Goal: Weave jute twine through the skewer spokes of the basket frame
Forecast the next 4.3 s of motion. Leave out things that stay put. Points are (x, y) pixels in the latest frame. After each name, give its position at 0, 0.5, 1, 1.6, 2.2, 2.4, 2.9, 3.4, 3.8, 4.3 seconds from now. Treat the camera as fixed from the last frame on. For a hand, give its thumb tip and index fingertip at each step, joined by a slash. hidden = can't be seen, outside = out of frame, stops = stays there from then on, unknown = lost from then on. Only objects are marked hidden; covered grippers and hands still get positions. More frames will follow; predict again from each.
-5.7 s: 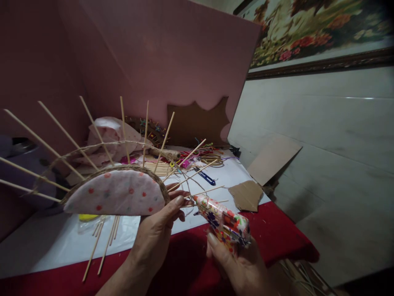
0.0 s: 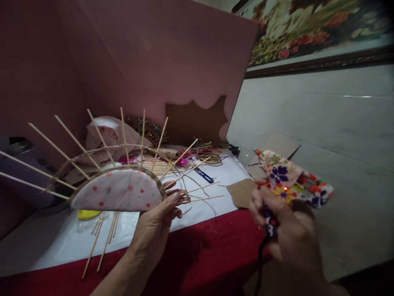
semicircular polka-dot basket frame with skewer spokes: (118, 187) (117, 185) (115, 187) (111, 190) stops
floral hot glue gun: (291, 182) (253, 196) (252, 203) stops
left hand: (180, 193)/(179, 188) (179, 195)/(174, 182) stops
right hand: (259, 188)/(256, 186) (260, 203)/(256, 197) (210, 208)/(208, 209) (191, 200)/(191, 202) (190, 201)/(190, 202) (191, 201)/(191, 202) (192, 198)/(192, 204) (191, 199)/(192, 203) (188, 200)/(192, 199) (194, 198)/(195, 199)

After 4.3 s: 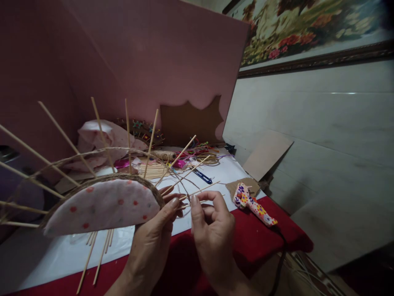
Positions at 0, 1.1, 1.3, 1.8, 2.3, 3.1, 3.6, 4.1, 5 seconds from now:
right hand: (193, 202)/(194, 203) (192, 213)/(191, 196) (189, 215)/(187, 198) (194, 214)/(193, 196) (194, 212)/(191, 195) (193, 214)/(190, 197) (195, 214)/(192, 195) (199, 204)/(201, 181) (205, 217)/(203, 229)

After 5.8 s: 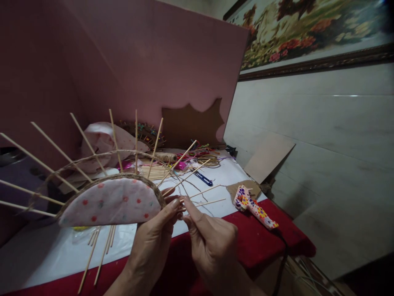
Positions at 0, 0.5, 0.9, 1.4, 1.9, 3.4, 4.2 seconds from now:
semicircular polka-dot basket frame with skewer spokes: (111, 198) (112, 199) (109, 201) (111, 201) (119, 196) stops
left hand: (177, 202)/(173, 189) (178, 202)/(173, 188) (180, 206)/(175, 191) (181, 203)/(174, 190) (181, 201)/(174, 190) (181, 202)/(178, 193) (179, 201)/(179, 199)
right hand: (189, 220)/(186, 199) (191, 217)/(189, 195) (187, 210)/(183, 189) (197, 206)/(196, 188) (248, 151)/(248, 159) (205, 177)/(209, 187) (195, 190)/(201, 194)

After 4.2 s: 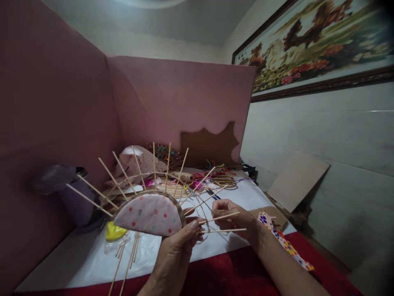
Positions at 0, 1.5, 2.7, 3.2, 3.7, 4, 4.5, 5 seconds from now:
semicircular polka-dot basket frame with skewer spokes: (149, 211) (141, 208) (145, 210) (146, 207) (146, 205) (154, 205) (159, 206) (159, 207)
jute twine strand: (204, 214) (217, 215) (209, 229) (213, 222) (224, 219) (226, 219) (211, 221) (211, 221)
left hand: (199, 221)/(199, 218) (195, 218)/(189, 205) (192, 218)/(187, 203) (196, 219)/(191, 207) (196, 220)/(193, 208) (198, 222)/(195, 208) (205, 225)/(203, 219) (206, 224)/(206, 222)
right hand: (214, 211)/(219, 216) (237, 216)/(238, 217) (216, 234)/(213, 238) (222, 215)/(221, 217) (247, 211)/(240, 209) (229, 204)/(229, 205) (202, 211)/(205, 212) (203, 211)/(206, 214)

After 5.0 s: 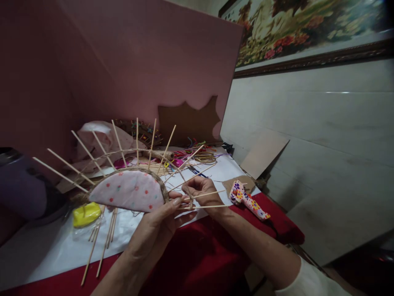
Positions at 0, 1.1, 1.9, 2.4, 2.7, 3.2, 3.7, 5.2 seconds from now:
semicircular polka-dot basket frame with skewer spokes: (129, 188) (130, 188) (126, 188) (124, 187) (125, 187) (130, 186) (141, 185) (149, 185)
jute twine strand: (190, 195) (193, 192) (198, 183) (200, 180) (200, 181) (199, 182) (193, 180) (200, 190)
left hand: (184, 199)/(183, 197) (183, 201)/(183, 197) (180, 199)/(179, 194) (182, 200)/(181, 197) (182, 200)/(181, 196) (186, 204)/(186, 200) (189, 209)/(189, 206) (191, 219)/(195, 217)
right hand: (182, 187)/(184, 189) (192, 177)/(193, 181) (210, 168)/(209, 170) (213, 157)/(211, 160) (214, 157)/(212, 160) (210, 155)/(209, 158) (196, 158)/(194, 161) (192, 169)/(195, 169)

